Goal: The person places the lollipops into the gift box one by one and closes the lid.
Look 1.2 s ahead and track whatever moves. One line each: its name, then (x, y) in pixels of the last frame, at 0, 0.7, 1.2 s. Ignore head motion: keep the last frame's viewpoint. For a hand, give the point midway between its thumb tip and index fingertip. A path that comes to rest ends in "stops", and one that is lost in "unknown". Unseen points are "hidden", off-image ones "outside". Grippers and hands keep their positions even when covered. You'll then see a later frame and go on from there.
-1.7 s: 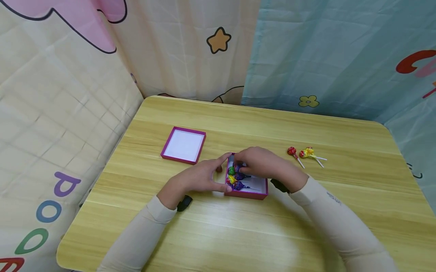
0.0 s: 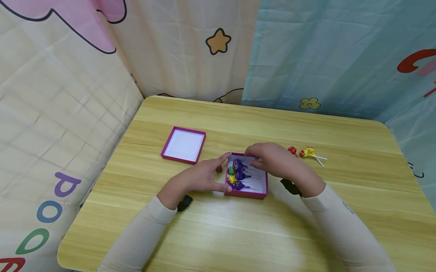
right hand: (246, 162) (279, 148) (287, 148)

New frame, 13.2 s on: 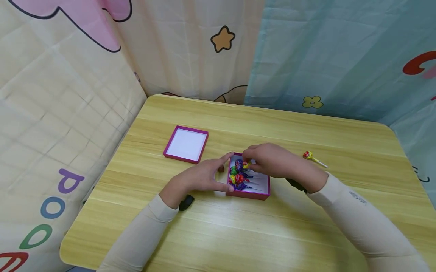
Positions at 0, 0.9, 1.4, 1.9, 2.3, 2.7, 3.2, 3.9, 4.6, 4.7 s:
yellow and red lollipop: (247, 165) (235, 171) stops
right hand: (245, 167) (234, 173) (232, 174) (231, 175) (235, 170) (249, 160) (286, 150) (309, 152) (304, 154) (301, 154)

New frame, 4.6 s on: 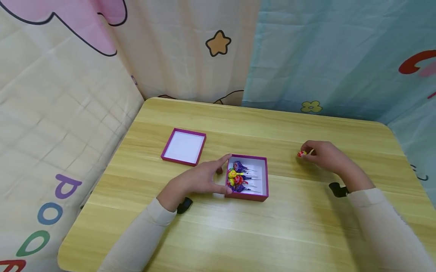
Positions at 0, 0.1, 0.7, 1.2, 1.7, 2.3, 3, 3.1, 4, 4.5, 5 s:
yellow and red lollipop: (302, 153) (300, 154) (276, 159) (253, 169) (235, 181) stops
left hand: (231, 173) (231, 173) (230, 173) (230, 173) (231, 173) (231, 173) (231, 173) (230, 173) (231, 173) (228, 171) (211, 168)
right hand: (301, 156) (298, 156) (274, 163) (251, 173) (235, 184) (228, 188) (229, 188) (229, 188) (245, 180) (289, 175) (309, 176)

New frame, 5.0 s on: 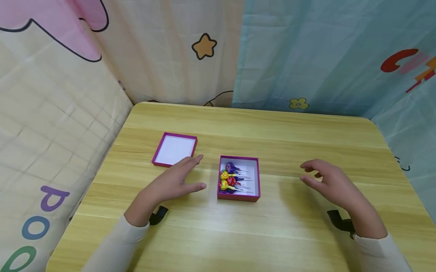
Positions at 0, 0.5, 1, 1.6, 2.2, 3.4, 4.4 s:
magenta gift box lid: (175, 150) (175, 150) (175, 150) (175, 150) (175, 150) (175, 147) (206, 130)
left hand: (202, 171) (173, 160) (156, 154) (147, 150) (154, 148) (157, 146) (181, 130)
right hand: (299, 173) (277, 167) (236, 170) (192, 176) (185, 162) (182, 159) (228, 138)

